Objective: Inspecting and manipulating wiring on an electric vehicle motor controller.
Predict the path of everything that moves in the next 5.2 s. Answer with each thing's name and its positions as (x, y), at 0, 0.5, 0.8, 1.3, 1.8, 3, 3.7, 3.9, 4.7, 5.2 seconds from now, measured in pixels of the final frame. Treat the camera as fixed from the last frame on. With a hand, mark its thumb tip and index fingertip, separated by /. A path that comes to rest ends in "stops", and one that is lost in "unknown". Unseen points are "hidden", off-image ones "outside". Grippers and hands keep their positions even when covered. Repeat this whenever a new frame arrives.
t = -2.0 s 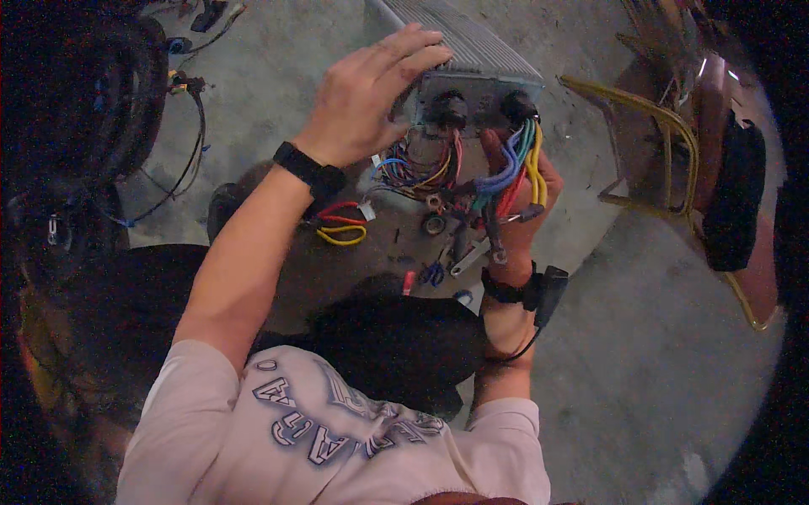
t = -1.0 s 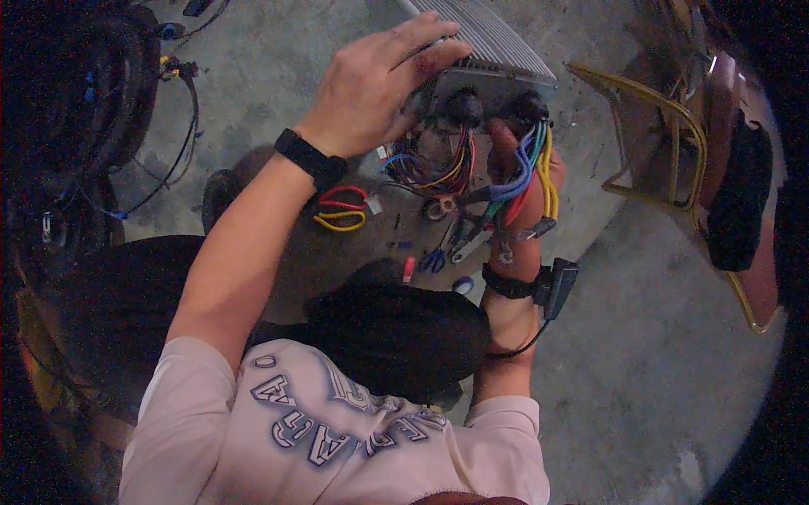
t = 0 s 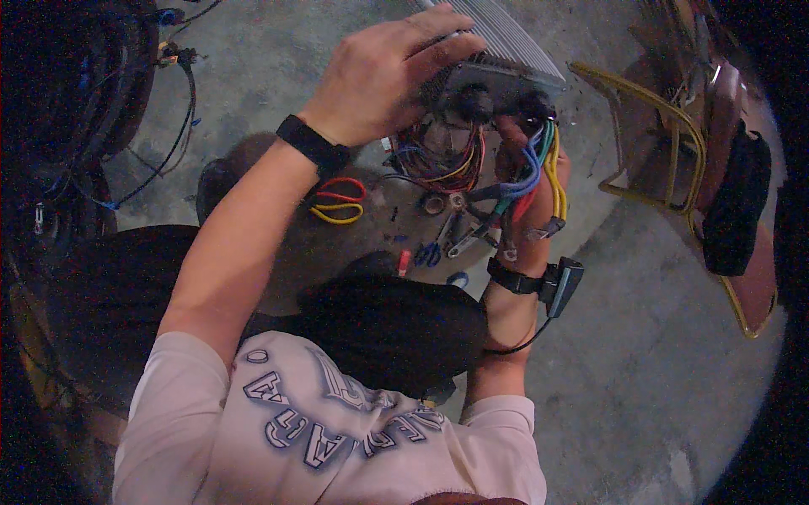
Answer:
finned metal motor controller with colored wires: (492, 64) (493, 65) (494, 65) (482, 60) (483, 64) (428, 56) (441, 36) (461, 37) (450, 37) (440, 36)
screwdriver with black and red handle: hidden hidden hidden hidden hidden (439, 155) (568, 227) (593, 257) (577, 199) (570, 194)
left hand: (444, 79)/(482, 29) (435, 84)/(487, 44) (433, 86)/(482, 41) (404, 79)/(468, 30) (406, 83)/(472, 37) (387, 55)/outside (393, 51)/outside (407, 50)/outside (422, 48)/outside (419, 45)/outside
right hand: (505, 126)/(507, 126) (504, 125)/(510, 122) (502, 125)/(508, 123) (489, 112)/(499, 101) (492, 130)/(500, 113) (433, 174)/(450, 163) (582, 265)/(597, 252) (617, 303)/(632, 293) (619, 253)/(634, 249) (610, 239)/(627, 234)

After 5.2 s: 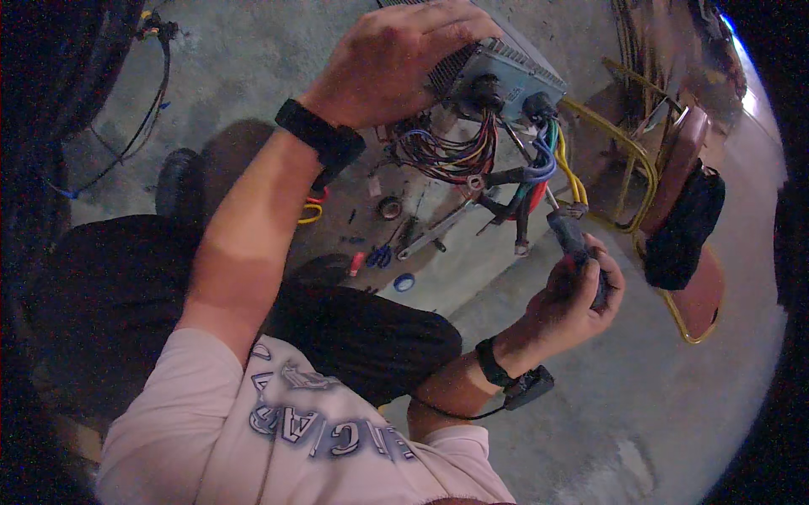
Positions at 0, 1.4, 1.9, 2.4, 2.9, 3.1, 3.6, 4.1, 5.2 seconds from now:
screwdriver with black and red handle: (560, 218) (548, 214) (547, 221) (546, 215) (543, 214) (545, 214) stops
left hand: (467, 68)/(507, 31) (456, 65)/(499, 30) (451, 77)/(498, 35) (457, 82)/(496, 34) (454, 75)/(494, 35) (453, 78)/(499, 36) (444, 63)/(495, 33) (448, 76)/(494, 31) (449, 68)/(492, 28)
right hand: (591, 257)/(601, 253) (579, 263)/(584, 254) (578, 274)/(582, 264) (575, 271)/(580, 260) (568, 270)/(577, 257) (569, 272)/(578, 257) (569, 273)/(579, 258) (575, 272)/(580, 258) (582, 274)/(579, 259)

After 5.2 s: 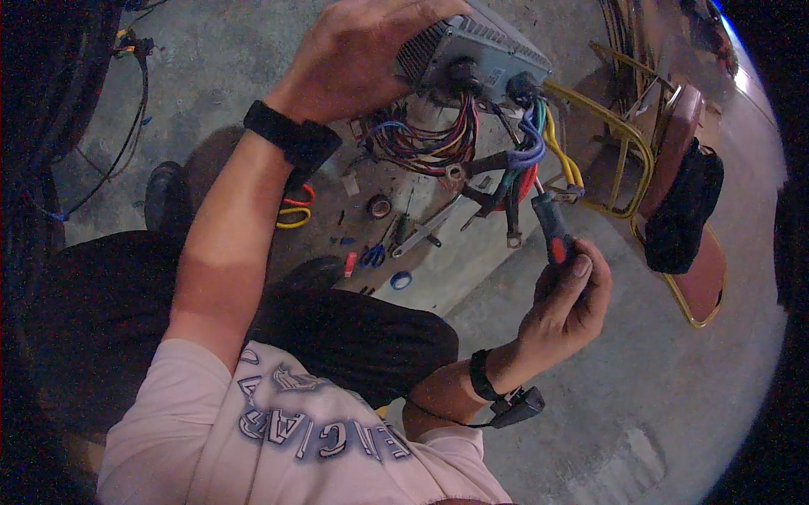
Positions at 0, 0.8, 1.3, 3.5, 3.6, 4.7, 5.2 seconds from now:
right hand: (582, 258)/(579, 243) (589, 261)/(582, 244) (593, 267)/(581, 248) stops

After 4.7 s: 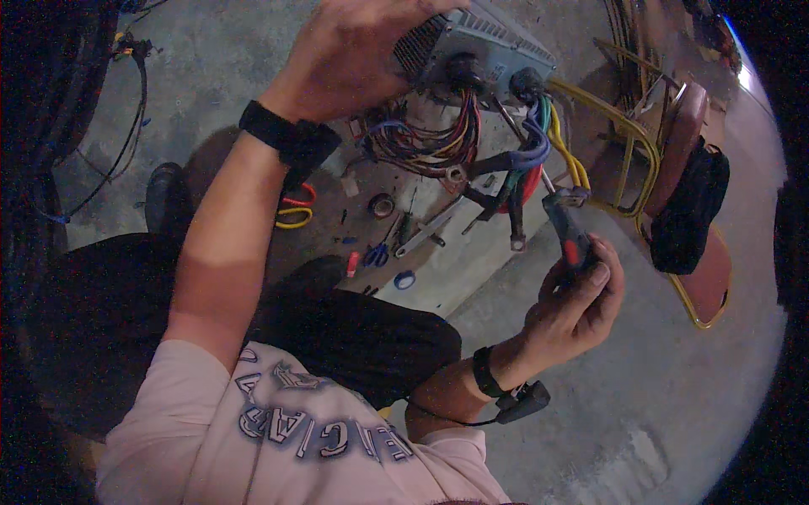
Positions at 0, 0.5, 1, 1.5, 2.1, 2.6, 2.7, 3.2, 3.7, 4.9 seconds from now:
finned metal motor controller with colored wires: (475, 45) (475, 45) (476, 45) (476, 46) (475, 47) (475, 47) (474, 48) (483, 61) (479, 40) (460, 74)
screwdriver with black and red handle: (554, 199) (554, 200) (555, 200) (553, 201) (550, 199) (546, 201) (544, 196) (552, 194) (572, 193) (562, 218)
right hand: (604, 264)/(597, 243) (602, 266)/(595, 245) (604, 264)/(595, 243) (603, 263)/(594, 244) (600, 262)/(593, 244) (595, 262)/(587, 244) (591, 258)/(584, 241) (591, 251)/(581, 237) (613, 249)/(599, 230) (597, 260)/(587, 246)

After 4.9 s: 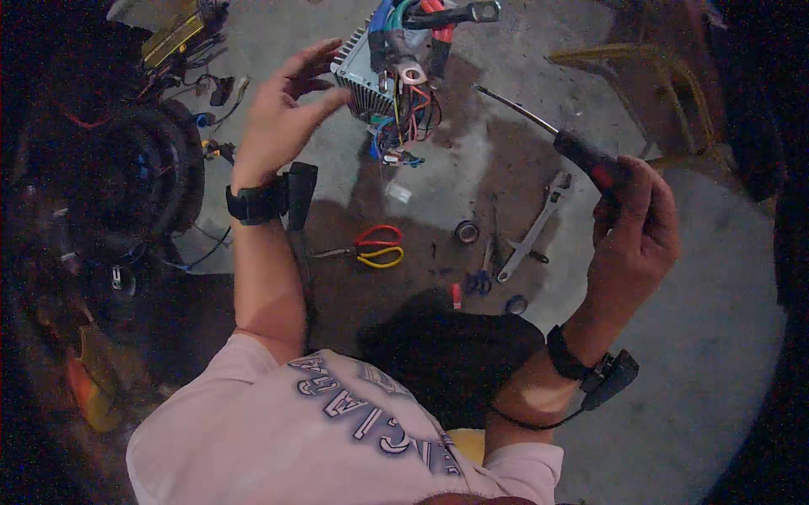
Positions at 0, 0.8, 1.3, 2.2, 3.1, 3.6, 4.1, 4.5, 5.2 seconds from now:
finned metal motor controller with colored wires: (379, 66) (358, 46) stops
screwdriver with black and red handle: (566, 141) (616, 201) (615, 208) (619, 189) (605, 179) (608, 196) (605, 227) (580, 206) (551, 207)
small metal screw: (479, 87) (474, 116) (449, 125) (420, 92) (416, 98) (404, 105) (393, 98) (381, 67) (485, 88)
left hand: (353, 100)/(337, 41) (444, 143)/(430, 59) (451, 156)/(447, 93) (402, 101)/(417, 79) (392, 106)/(409, 92) (382, 110)/(401, 89) (362, 105)/(395, 85) (339, 74)/(398, 52) (449, 119)/(469, 101)
right hand: (641, 172)/(624, 165) (695, 236)/(676, 216) (657, 254)/(705, 222) (719, 259)/(698, 211) (712, 249)/(692, 200) (698, 275)/(698, 226) (653, 328)/(694, 274) (595, 292)/(661, 263) (553, 257)/(574, 217)

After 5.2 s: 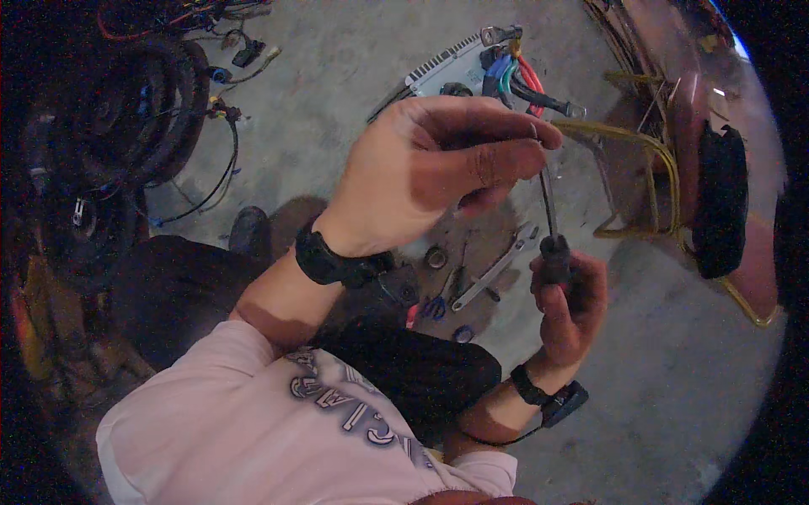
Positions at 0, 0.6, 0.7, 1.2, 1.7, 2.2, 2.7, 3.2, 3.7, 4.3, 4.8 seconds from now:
finned metal motor controller with colored wires: (446, 78) (446, 78) (446, 78) (446, 78) (445, 111) (448, 112) (450, 117) (450, 119) stops
screwdriver with black and red handle: (554, 244) (555, 238) (564, 243) (595, 251) (608, 234) (631, 216) (628, 194) (625, 183) (624, 181) (619, 180) (615, 178)
small metal screw: (536, 134) (554, 137) (574, 142) (588, 164) hidden hidden hidden (530, 136) (527, 136) stops
left hand: (537, 159)/(541, 146) (541, 180)/(547, 161) (535, 174)/(540, 154) (410, 126)/(401, 65) (452, 152)/(437, 82) (465, 147)/(453, 90) (469, 158)/(462, 101) (464, 151)/(465, 106) (469, 158)/(462, 103) (465, 156)/(463, 106) (463, 156)/(466, 110)
right hand: (551, 286)/(569, 255) (550, 283)/(564, 244) (557, 285)/(570, 248) (590, 288)/(605, 269) (613, 267)/(621, 249) (649, 251)/(654, 233) (652, 223)/(658, 200) (653, 211)/(659, 188) (650, 210)/(657, 184) (645, 207)/(653, 180) (641, 207)/(648, 182)

